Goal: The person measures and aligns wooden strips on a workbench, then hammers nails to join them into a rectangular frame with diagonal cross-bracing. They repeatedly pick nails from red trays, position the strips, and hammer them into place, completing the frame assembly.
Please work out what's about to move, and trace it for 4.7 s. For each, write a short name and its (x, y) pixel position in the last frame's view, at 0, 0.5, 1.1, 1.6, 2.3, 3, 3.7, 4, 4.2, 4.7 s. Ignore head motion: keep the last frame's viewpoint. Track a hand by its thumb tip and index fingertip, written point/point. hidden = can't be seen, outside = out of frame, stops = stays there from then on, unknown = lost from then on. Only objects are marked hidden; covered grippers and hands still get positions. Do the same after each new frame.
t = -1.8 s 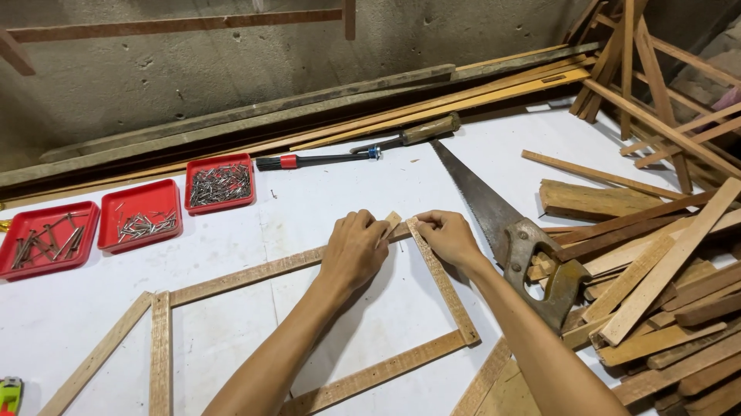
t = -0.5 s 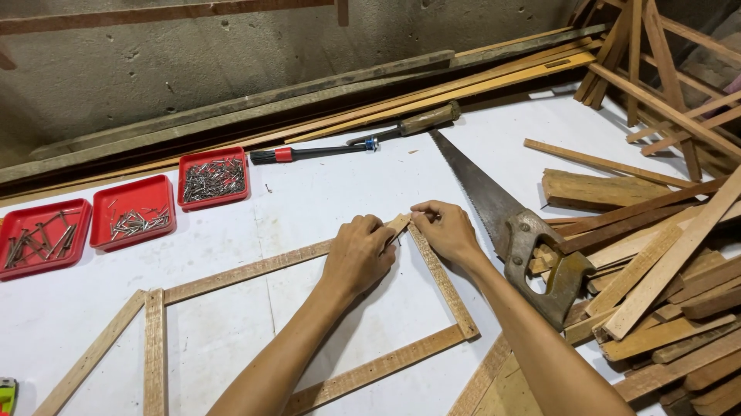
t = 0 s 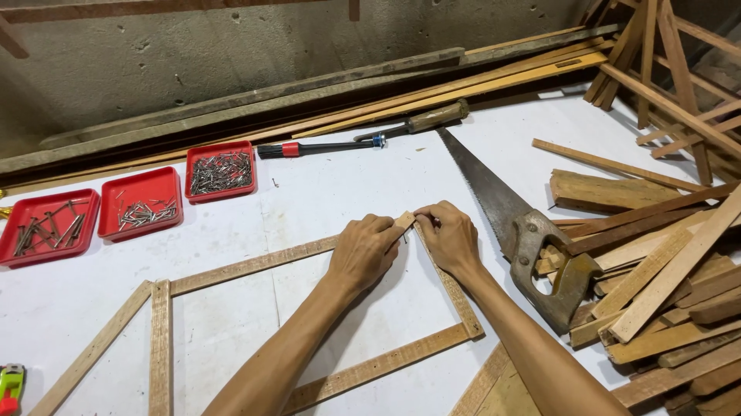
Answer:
thin pale wooden strip: (315, 312) (316, 312) (315, 314) (317, 310) (299, 310) stops
left hand: (397, 243)/(400, 232) (395, 243)/(398, 233) (403, 216)/(399, 217) (412, 215)/(405, 215) (400, 199)/(401, 197) (274, 289)/(272, 276) outside outside outside outside
right hand: (420, 217)/(418, 218) (418, 215)/(415, 216) (414, 219)/(414, 220) (416, 220)/(411, 218) (423, 223)/(414, 209) (344, 278)/(337, 251) outside outside outside outside

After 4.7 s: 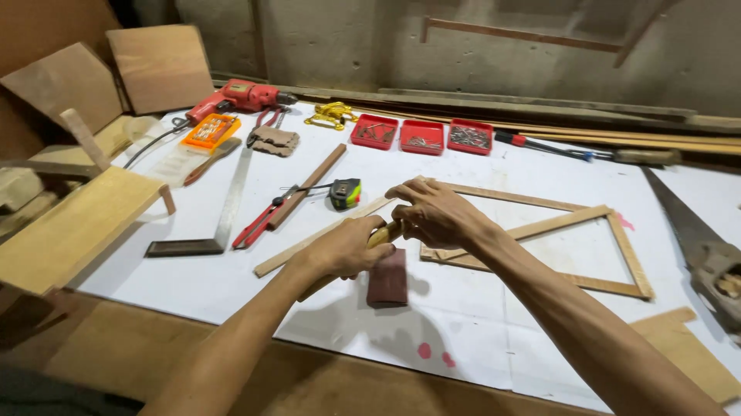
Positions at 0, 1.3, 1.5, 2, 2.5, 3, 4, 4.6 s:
claw hammer with wooden handle: (368, 243) (547, 199) (551, 197) (553, 202) stops
left hand: (392, 249)/(382, 238) (563, 205)/(556, 192) (564, 200)/(558, 191) (557, 203)/(581, 183) (551, 206)/(582, 188) (552, 202)/(586, 187) (559, 198)/(593, 183) (562, 203)/(591, 187)
right hand: (406, 231)/(398, 223) (592, 246)/(604, 208) (583, 245)/(592, 208) (584, 249)/(598, 211) (580, 254)/(594, 222) (578, 254)/(594, 224) (582, 254)/(592, 214) (580, 250)/(594, 221)

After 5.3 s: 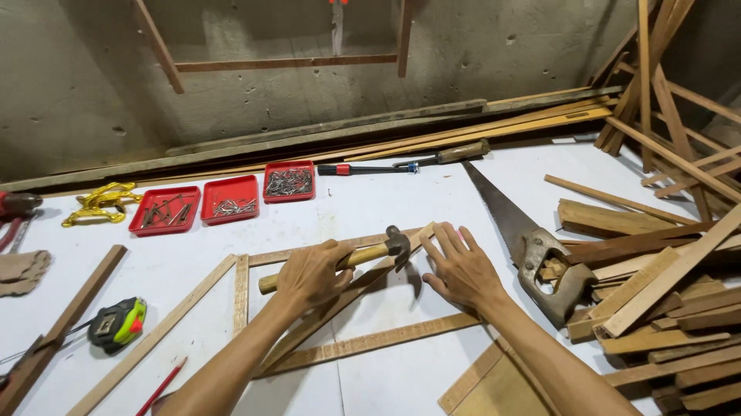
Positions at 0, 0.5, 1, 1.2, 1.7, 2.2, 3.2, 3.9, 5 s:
claw hammer with wooden handle: (353, 259) (267, 299) (148, 376) (152, 381) (141, 392) (141, 392) (141, 392) (141, 392) (169, 379)
left hand: (350, 272)/(349, 256) (253, 337)/(248, 316) outside/(107, 409) outside/(112, 410) (247, 371)/(240, 347) (388, 307)/(379, 287) (370, 286)/(361, 287) (376, 293)/(363, 270) outside/(112, 411)
right hand: (424, 276)/(427, 235) (314, 328)/(326, 275) (199, 368)/(197, 337) (210, 385)/(207, 343) (299, 345)/(287, 308) (424, 304)/(421, 275) (405, 343)/(414, 328) (407, 345)/(412, 327) (196, 392)/(197, 381)

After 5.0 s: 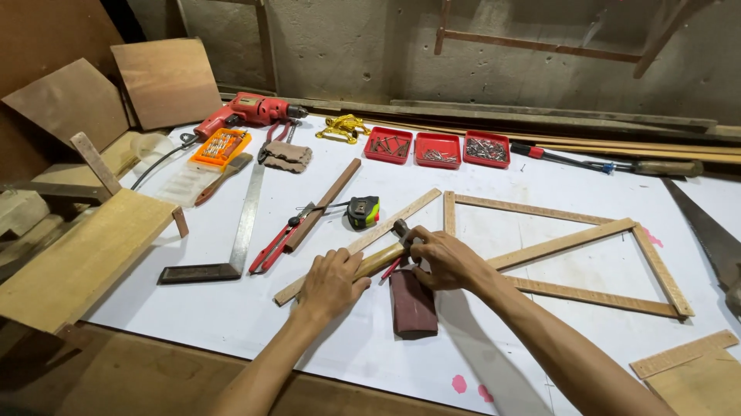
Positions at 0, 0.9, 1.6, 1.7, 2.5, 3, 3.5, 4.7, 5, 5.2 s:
claw hammer with wooden handle: (368, 265) (468, 258) (574, 268) (585, 265) (582, 213) (582, 215) (583, 215) (581, 217) (546, 229) (524, 229)
left hand: (368, 286)/(358, 262) (470, 275)/(455, 261) (609, 281)/(590, 274) (621, 278)/(601, 274) (620, 213)/(618, 201) (614, 215)/(617, 205) (616, 216)/(614, 208) (617, 216)/(599, 215) (577, 231)/(560, 230) (555, 233)/(536, 231)
right hand: (418, 272)/(418, 265) (525, 288)/(533, 282) (699, 301)/(682, 280) (696, 301)/(683, 285) (624, 278)/(624, 237) (623, 279)/(619, 237) (622, 279)/(620, 242) (618, 276)/(624, 238) (602, 269)/(618, 228) (570, 244)/(576, 213)

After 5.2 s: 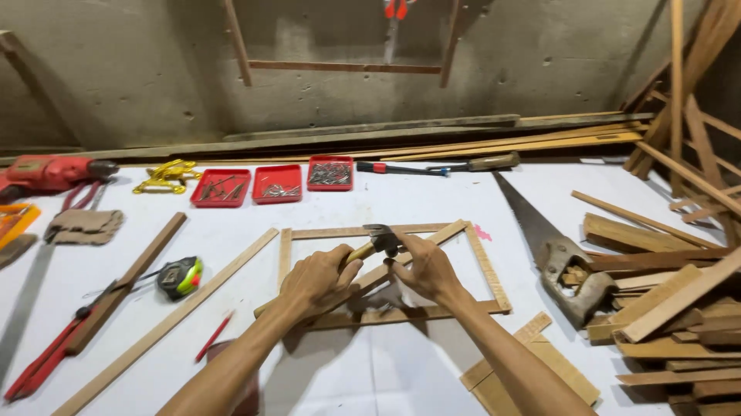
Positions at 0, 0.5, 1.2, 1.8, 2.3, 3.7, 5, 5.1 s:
claw hammer with wooden handle: (347, 260) (214, 312) (197, 339) (163, 345) stops
left hand: (359, 265)/(349, 264) (204, 334)/(195, 315) (180, 359)/(164, 356) (346, 313)/(340, 297) (476, 291)/(469, 276) (433, 220)/(431, 218) stops
right hand: (393, 264)/(393, 232) (248, 304)/(255, 291) (216, 324)/(218, 307) (373, 286)/(367, 263) (503, 289)/(503, 285) (463, 234)/(477, 220) (461, 218)/(464, 224) (460, 218)/(463, 223)

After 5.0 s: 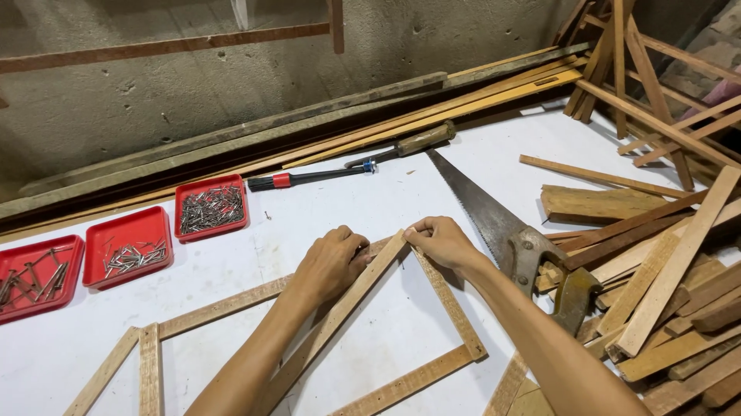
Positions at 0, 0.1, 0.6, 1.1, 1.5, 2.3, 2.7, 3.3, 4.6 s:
rectangular wooden frame: (307, 344) (306, 345) (309, 351) (308, 357) (309, 358) (313, 359) (322, 366) (308, 374) (310, 377)
thin pale wooden strip: (310, 344) (310, 345) (309, 349) (303, 356) (306, 354) (308, 357) (313, 367) (302, 373) (305, 378)
left hand: (370, 257)/(364, 248) (370, 258)/(364, 248) (374, 292)/(370, 280) (416, 403)/(398, 376) (412, 394)/(393, 379) (400, 403)/(382, 395) outside outside outside
right hand: (406, 236)/(411, 238) (405, 236)/(409, 238) (422, 257)/(422, 241) (476, 332)/(469, 315) (475, 338)/(468, 330) (467, 334)/(470, 321) (304, 415)/(308, 384) outside outside

